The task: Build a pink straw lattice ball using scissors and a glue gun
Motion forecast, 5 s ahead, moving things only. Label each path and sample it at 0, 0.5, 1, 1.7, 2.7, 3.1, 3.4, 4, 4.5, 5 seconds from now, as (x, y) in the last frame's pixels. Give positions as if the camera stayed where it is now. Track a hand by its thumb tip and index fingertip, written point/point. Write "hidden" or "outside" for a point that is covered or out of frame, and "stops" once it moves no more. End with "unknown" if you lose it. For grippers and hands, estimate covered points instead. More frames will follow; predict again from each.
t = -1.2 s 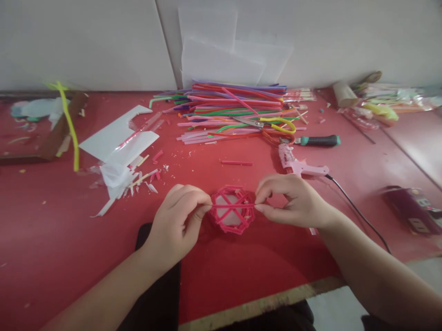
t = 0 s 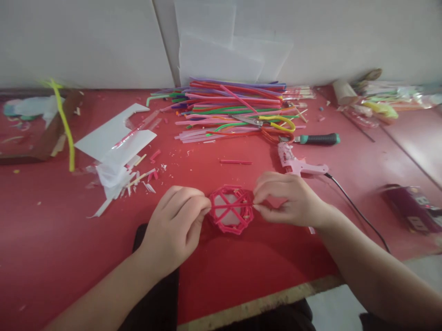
short pink straw piece: (231, 205) (232, 206) (232, 206) (232, 206) (229, 202) (232, 207) (231, 205) (227, 206) (226, 207) (222, 203)
left hand: (199, 208)/(209, 212) (200, 207)/(208, 212) (200, 207)/(208, 212) (203, 206)/(208, 210) (193, 206)/(201, 190) (194, 208)/(203, 191) (198, 212)/(206, 185) (197, 210)/(204, 193) (199, 213)/(203, 182) (193, 202)/(198, 193)
right hand: (256, 205)/(258, 210) (258, 206)/(260, 212) (257, 207)/(259, 212) (257, 207)/(259, 211) (257, 213)/(262, 218) (257, 204)/(254, 204) (253, 207)/(254, 206) (252, 198)/(250, 200) (254, 229)/(281, 235) (247, 221)/(254, 221)

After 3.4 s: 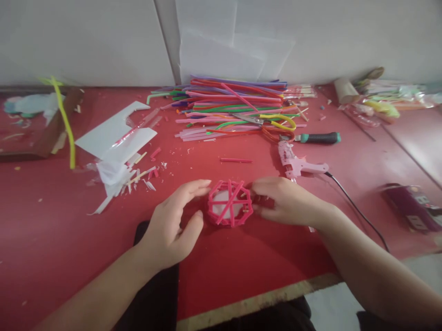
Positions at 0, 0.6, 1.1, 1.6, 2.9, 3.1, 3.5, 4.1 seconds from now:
left hand: (198, 209)/(206, 183) (197, 207)/(204, 191) (199, 210)/(203, 180) (193, 200)/(198, 191) (199, 201)/(202, 197) (199, 201)/(201, 198) (198, 201)/(197, 201) (195, 206)/(201, 196)
right hand: (253, 205)/(253, 204) (252, 196)/(250, 198) (254, 227)/(280, 233) (247, 218)/(254, 219) (250, 199)/(248, 200) (251, 199)/(249, 201) (251, 199)/(248, 202) (255, 198)/(251, 197)

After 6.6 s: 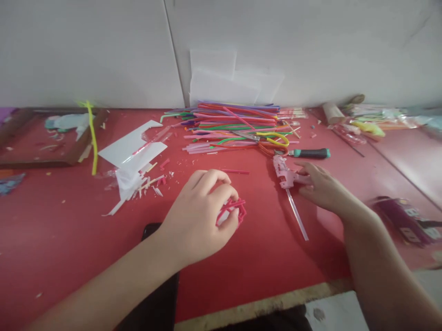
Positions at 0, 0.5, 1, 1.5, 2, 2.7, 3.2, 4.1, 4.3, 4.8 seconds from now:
pink hot glue gun: (288, 175) (289, 185) (291, 203) (289, 203) (285, 203) (283, 201) (282, 200) (285, 196) (288, 195) (277, 189)
left hand: (230, 206)/(234, 202) (232, 205)/(235, 205) (232, 203)/(234, 204) (232, 202)/(233, 204) (232, 202)/(234, 203) (232, 202)/(234, 204) (232, 201)/(234, 203) (233, 201)/(234, 203) (232, 201)/(233, 205) (218, 199)/(221, 190)

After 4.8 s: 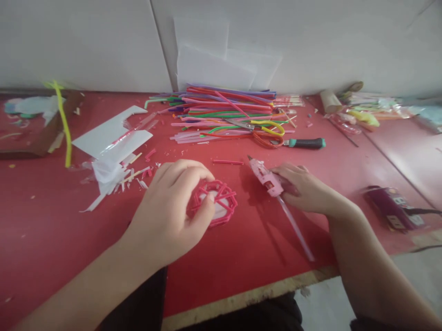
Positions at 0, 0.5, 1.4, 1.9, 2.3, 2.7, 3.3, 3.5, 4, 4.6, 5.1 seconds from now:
pink hot glue gun: (271, 180) (262, 181) stops
left hand: (206, 193)/(210, 182) (197, 200)/(196, 191) (203, 220)/(213, 202) (202, 217)/(213, 201) (201, 217)/(213, 202) (202, 217)/(213, 201) (204, 216)/(211, 202) (203, 217)/(212, 200) (208, 218)/(214, 202) (207, 219)/(209, 188) (203, 210)/(193, 171)
right hand: (284, 190)/(269, 179) (258, 201)/(245, 193) (246, 215)/(225, 200) (252, 206)/(235, 194) (252, 207)/(234, 196) (254, 205)/(238, 197) (254, 207)/(236, 198) (254, 206)/(236, 197) (254, 206)/(237, 197) (253, 206)/(239, 197) (236, 210)/(238, 193)

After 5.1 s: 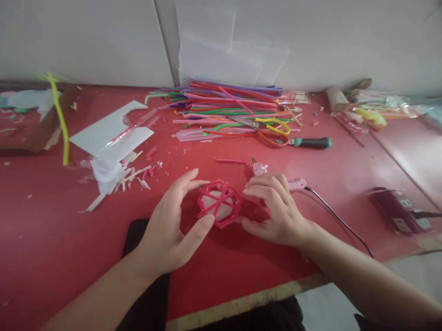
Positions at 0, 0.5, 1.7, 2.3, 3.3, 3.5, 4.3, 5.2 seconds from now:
pink straw lattice ball: (220, 203) (229, 197) (219, 203) stops
short pink straw piece: (218, 202) (231, 196) (223, 200) (228, 201) stops
pink hot glue gun: (269, 182) (269, 182) (269, 182) (269, 182) (274, 186) (273, 188) (292, 205) (288, 203)
left hand: (207, 212)/(197, 171) (206, 210)/(205, 178) (220, 223)/(209, 183) (232, 241)/(232, 214) (237, 244)/(233, 208) (236, 246)/(232, 205) (237, 245)/(233, 211) (235, 243)/(236, 206)
right hand: (241, 212)/(244, 195) (263, 203)/(255, 196) (251, 208)/(247, 204) (247, 204)/(244, 203) (296, 188)/(282, 172) (292, 192)/(275, 179) (296, 210)/(298, 211) (289, 210)/(290, 209)

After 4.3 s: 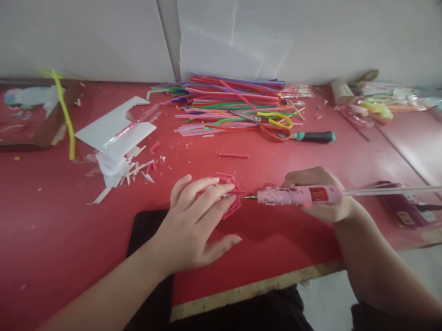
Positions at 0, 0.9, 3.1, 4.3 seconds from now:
pink hot glue gun: (294, 196) (289, 194) hidden (288, 179)
left hand: (238, 235)/(234, 202) (237, 233)/(238, 197) (228, 218)/(234, 196) (222, 218)/(230, 210)

